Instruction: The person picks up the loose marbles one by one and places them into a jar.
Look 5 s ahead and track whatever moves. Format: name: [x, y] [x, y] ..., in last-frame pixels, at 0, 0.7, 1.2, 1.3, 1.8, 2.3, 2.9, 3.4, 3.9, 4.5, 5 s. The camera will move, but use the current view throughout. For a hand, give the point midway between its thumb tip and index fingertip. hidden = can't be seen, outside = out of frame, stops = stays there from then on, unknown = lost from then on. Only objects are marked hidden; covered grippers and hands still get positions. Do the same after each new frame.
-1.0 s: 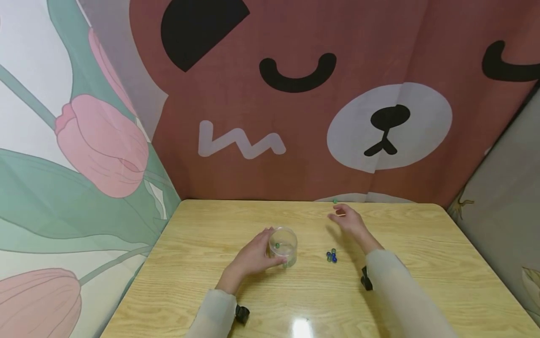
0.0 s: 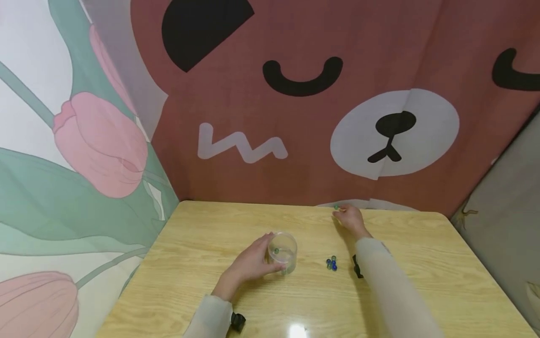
green glass marble: [336, 207] [336, 206] [336, 207] [336, 207] hidden hidden [336, 218] [333, 226] [332, 234] [320, 238] [307, 241]
right hand: [340, 211] [339, 209] [338, 209] [339, 209] [341, 210] [341, 214] [337, 219] [334, 226] [333, 233] [322, 240] [308, 242]

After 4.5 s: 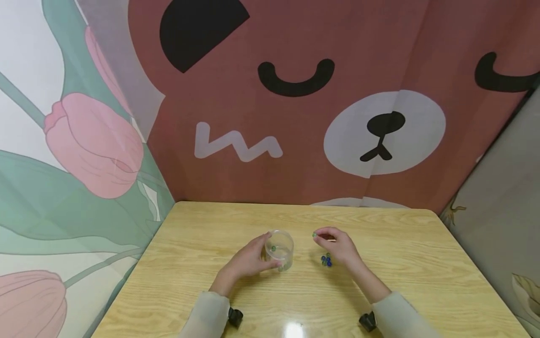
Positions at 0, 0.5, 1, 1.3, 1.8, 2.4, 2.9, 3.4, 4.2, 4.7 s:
green glass marble: [315, 235] [303, 237] [292, 242] [289, 244] hidden hidden hidden hidden hidden hidden
right hand: [316, 237] [303, 239] [293, 244] [290, 246] [289, 246] [298, 239] [325, 235] [332, 243] [332, 253] [330, 254]

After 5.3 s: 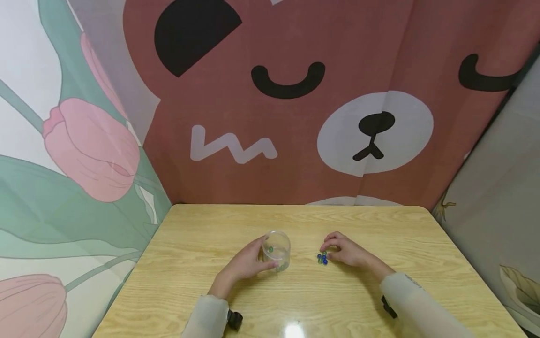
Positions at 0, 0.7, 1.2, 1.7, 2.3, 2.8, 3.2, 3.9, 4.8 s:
green glass marble: [324, 253] [324, 250] [324, 246] [322, 238] [315, 233] [305, 233] [297, 235] [287, 240] hidden
right hand: [326, 255] [327, 253] [327, 246] [323, 237] [316, 234] [307, 235] [298, 237] [288, 243] [290, 241]

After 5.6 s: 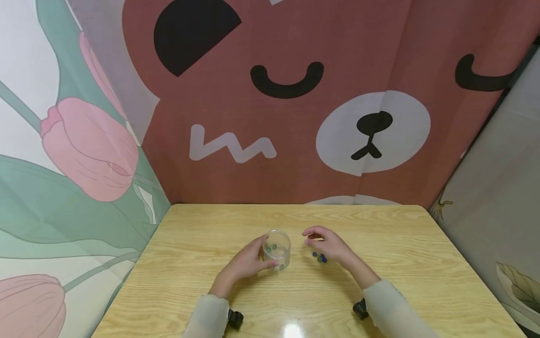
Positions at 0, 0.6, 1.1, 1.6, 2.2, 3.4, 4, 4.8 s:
blue glass marble: [322, 255] [322, 255] hidden hidden [324, 252] [326, 250] [328, 247] [328, 245]
right hand: [307, 238] [315, 241] [315, 250] [316, 255] [315, 257] [316, 256] [316, 252] [317, 248]

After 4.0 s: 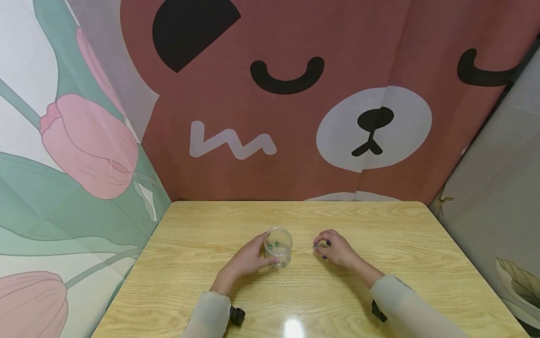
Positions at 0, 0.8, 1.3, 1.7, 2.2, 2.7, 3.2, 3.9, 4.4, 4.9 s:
blue glass marble: [316, 245] [316, 242] [319, 236] [321, 224] [313, 222] [301, 225] [288, 232] hidden hidden hidden
yellow-green glass marble: hidden hidden hidden [323, 243] [320, 239] hidden hidden [313, 226] [310, 220] [306, 214]
right hand: [317, 248] [318, 244] [319, 239] [321, 226] [314, 223] [302, 227] [288, 235] [282, 238] [295, 226] [310, 222]

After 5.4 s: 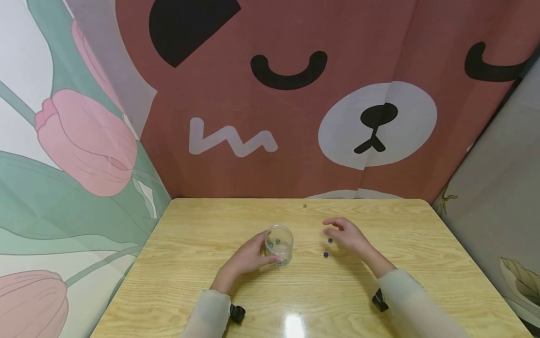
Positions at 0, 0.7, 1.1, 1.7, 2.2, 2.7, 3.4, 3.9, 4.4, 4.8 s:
blue glass marble: [330, 240] [330, 240] [330, 240] [330, 240] [330, 241] [330, 240] [325, 233] [318, 229] [311, 227] [307, 226]
right hand: [326, 226] [330, 237] [332, 240] [332, 243] [332, 243] [331, 243] [326, 234] [319, 231] [313, 229] [308, 229]

